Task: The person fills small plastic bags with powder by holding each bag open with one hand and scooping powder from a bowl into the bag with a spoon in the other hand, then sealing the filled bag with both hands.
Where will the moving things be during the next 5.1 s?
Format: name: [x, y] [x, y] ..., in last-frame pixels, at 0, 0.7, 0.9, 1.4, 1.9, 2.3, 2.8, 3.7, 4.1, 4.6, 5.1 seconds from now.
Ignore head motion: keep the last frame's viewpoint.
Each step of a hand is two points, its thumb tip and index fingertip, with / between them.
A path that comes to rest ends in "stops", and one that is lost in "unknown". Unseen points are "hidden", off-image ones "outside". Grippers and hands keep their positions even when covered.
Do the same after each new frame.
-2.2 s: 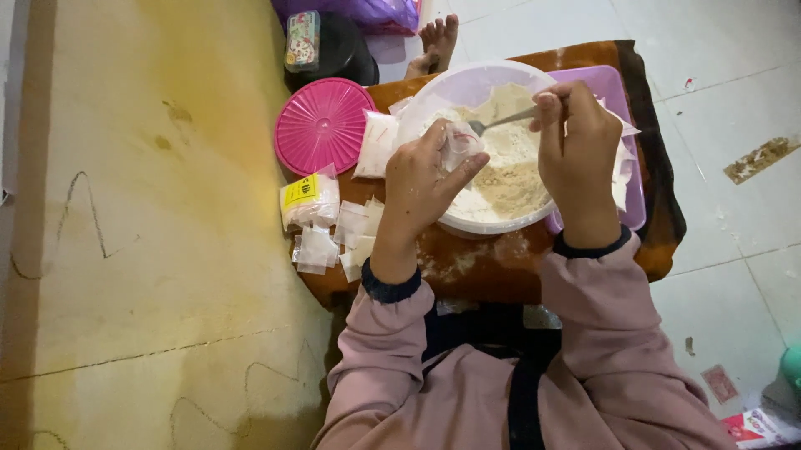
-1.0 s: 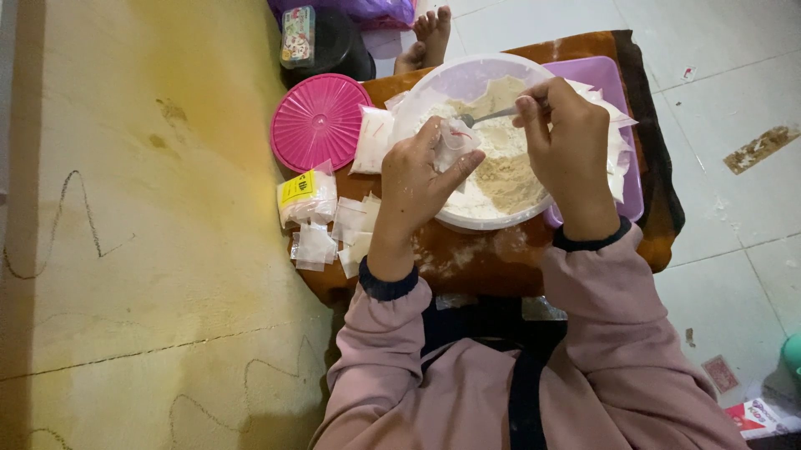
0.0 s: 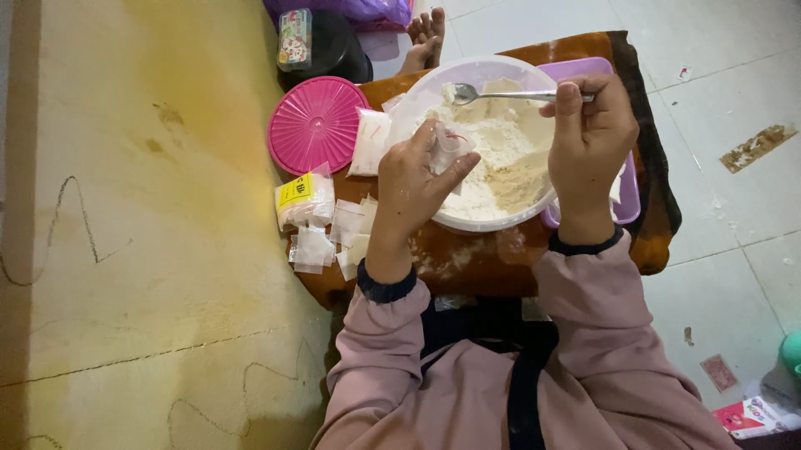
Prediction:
long metal spoon: [522, 95] [524, 92] [524, 94] [524, 95] [552, 90] [595, 95] [574, 122] [552, 115] [509, 115] [514, 105] [505, 112]
left hand: [475, 155]/[444, 128] [475, 155]/[447, 137] [476, 155]/[444, 130] [475, 156]/[446, 135] [481, 159]/[448, 141] [479, 158]/[448, 131] [483, 160]/[451, 131] [478, 155]/[452, 143] [485, 152]/[451, 138] [491, 149]/[454, 130] [491, 149]/[452, 121]
right hand: [562, 80]/[562, 92] [570, 85]/[570, 92] [572, 85]/[570, 89] [569, 84]/[568, 89] [633, 86]/[628, 90] [696, 67]/[688, 65] [655, 92]/[663, 92] [612, 88]/[616, 92] [520, 95]/[525, 105] [513, 104]/[523, 90] [506, 111]/[512, 107]

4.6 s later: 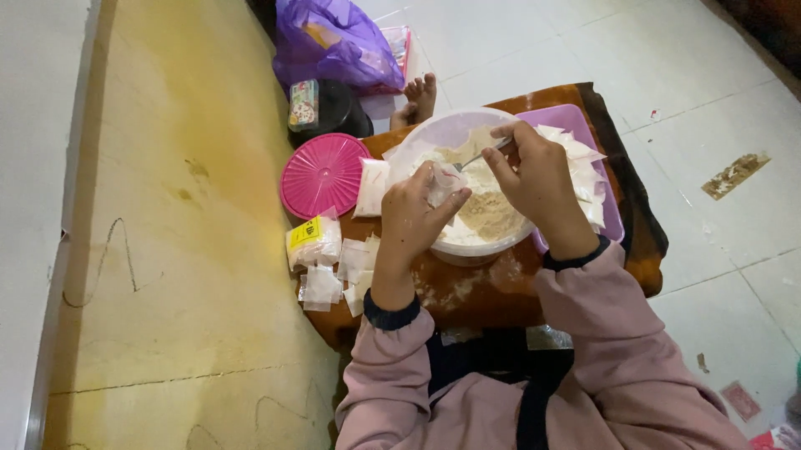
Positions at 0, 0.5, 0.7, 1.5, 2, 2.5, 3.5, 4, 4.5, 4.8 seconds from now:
long metal spoon: [488, 151] [482, 157] [481, 156] [501, 142] [555, 131] [543, 152] [490, 146] [484, 157] stops
small clear zip bag: [444, 184] [444, 182] [442, 181] [441, 187] [445, 190] [446, 191] [433, 179] [445, 176] [422, 138] [422, 130]
left hand: [471, 188]/[440, 174] [471, 187]/[438, 167] [470, 189]/[437, 165] [467, 192]/[438, 169] [464, 198]/[434, 172] [464, 197]/[431, 170] [452, 185]/[431, 165] [462, 183]/[445, 160] [439, 144]/[431, 117] [442, 138]/[439, 112]
right hand: [487, 150]/[495, 139] [483, 156]/[488, 153] [486, 150]/[487, 150] [534, 134]/[534, 138] [620, 116]/[617, 115] [605, 128]/[592, 128] [517, 136]/[515, 139] [503, 136]/[497, 149] [503, 131]/[500, 137] [504, 131]/[498, 136]

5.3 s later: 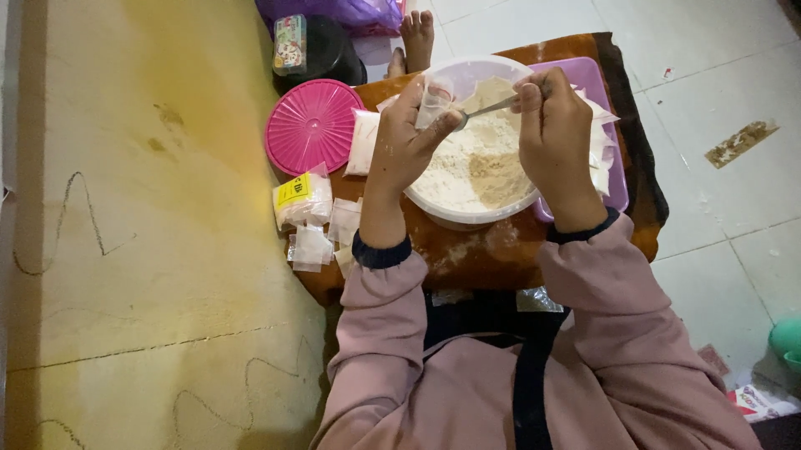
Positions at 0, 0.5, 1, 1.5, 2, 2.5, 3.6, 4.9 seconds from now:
long metal spoon: [499, 105] [501, 101] [502, 94] [496, 104] [495, 110] [518, 99] [572, 90] [509, 115]
small clear zip bag: [434, 104] [436, 104] [436, 108] [437, 109] [436, 109] [438, 112] [460, 121] [448, 120]
left hand: [461, 116]/[449, 88] [462, 115]/[452, 99] [469, 130]/[450, 90] [468, 140]/[450, 84] [469, 139]/[447, 95] [469, 139]/[442, 93] [488, 147]/[454, 99] [483, 137]/[448, 126]
right hand: [525, 85]/[519, 90] [533, 78]/[526, 86] [524, 84]/[516, 84] [510, 97]/[503, 96] [518, 92]/[511, 96] [566, 85]/[552, 86] [660, 50]/[631, 62] [545, 85]/[532, 96]

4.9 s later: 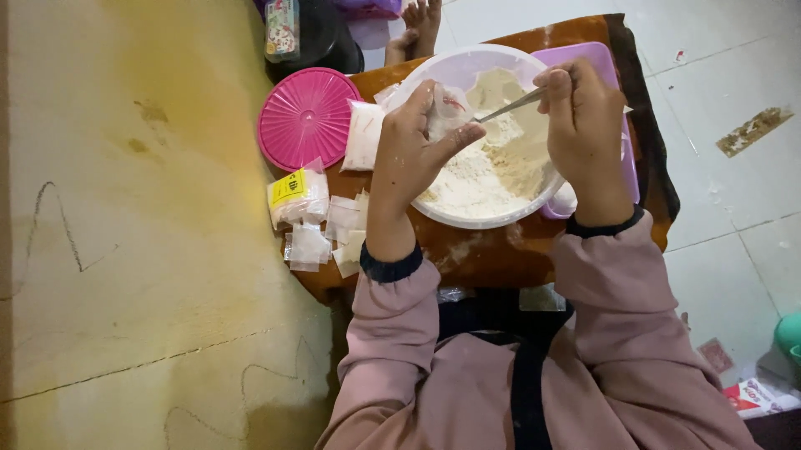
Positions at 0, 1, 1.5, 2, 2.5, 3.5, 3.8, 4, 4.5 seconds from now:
long metal spoon: [513, 105] [513, 106] [513, 107] [516, 106] [516, 106] [519, 108] [520, 106] [531, 97] [580, 78]
right hand: [553, 72]/[538, 84] [534, 76]/[533, 90] [551, 72]/[537, 89] [559, 69]/[543, 88] [561, 68]/[546, 87] [563, 72]/[548, 87] [567, 70]/[549, 86] [588, 66]/[569, 78] [680, 51]/[647, 60]

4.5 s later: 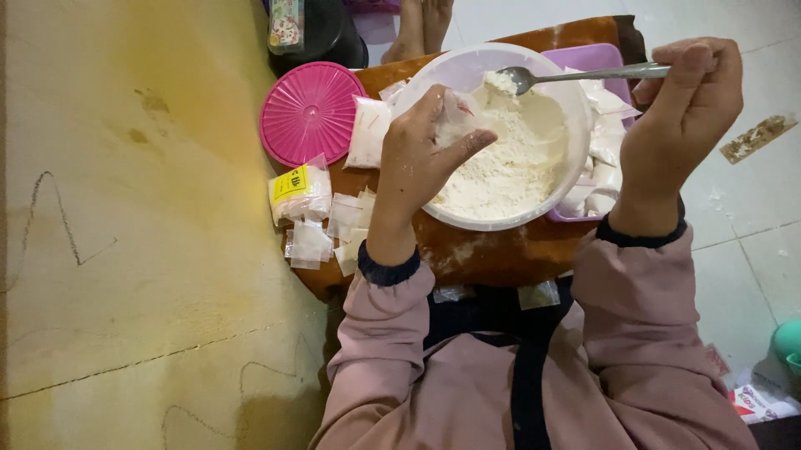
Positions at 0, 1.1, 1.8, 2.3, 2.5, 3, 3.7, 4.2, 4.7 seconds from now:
long metal spoon: [595, 75] [601, 79] [538, 81] [522, 97] [525, 94] [520, 99] [514, 103] [510, 107] [519, 102]
small clear zip bag: [457, 117] [468, 118] [453, 105] [450, 106] stops
left hand: [496, 138]/[457, 120] [503, 139]/[460, 92] [484, 119]/[464, 92] [485, 120]/[458, 102] [484, 117]/[456, 100] [483, 120]/[455, 104] stops
right hand: [701, 51]/[664, 59] [732, 39]/[692, 52] [615, 67]/[598, 64] [559, 68]/[554, 81] [566, 67]/[560, 82] [537, 75]/[540, 86] [547, 74]/[545, 88] [527, 80]/[533, 95] [560, 72]/[551, 89]

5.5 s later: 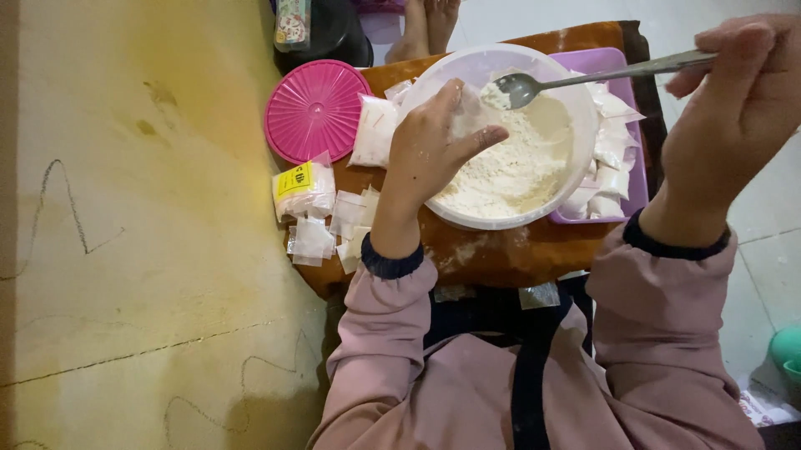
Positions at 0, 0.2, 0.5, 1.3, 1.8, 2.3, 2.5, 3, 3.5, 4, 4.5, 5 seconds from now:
long metal spoon: [613, 74] [575, 98] [541, 117] [518, 94] [518, 86] [512, 92] [511, 97] [513, 100] [517, 100] [524, 97] [537, 87] [615, 65]
small clear zip bag: [471, 112] [471, 115] [468, 115] [450, 99] [452, 97] [457, 97] [458, 98] [458, 98] [457, 99] [458, 100] [458, 98] [461, 104]
left hand: [506, 133]/[458, 91] [509, 135]/[461, 87] [512, 136]/[474, 111] [481, 109]/[458, 84] [487, 112]/[462, 95] [493, 114]/[460, 103] [494, 115]/[460, 104] [495, 115]/[461, 101] [493, 114]/[460, 103] [495, 116]/[457, 108] stops
right hand: [754, 39]/[720, 41] [675, 81]/[651, 75] [565, 119]/[576, 114] [535, 77]/[533, 81] [535, 78]/[535, 78] [522, 95]/[522, 90] [522, 93]/[519, 90] [525, 88]/[524, 92] [535, 82]/[533, 85] [551, 73]/[544, 85] [587, 60]/[569, 66] [718, 39]/[697, 40]

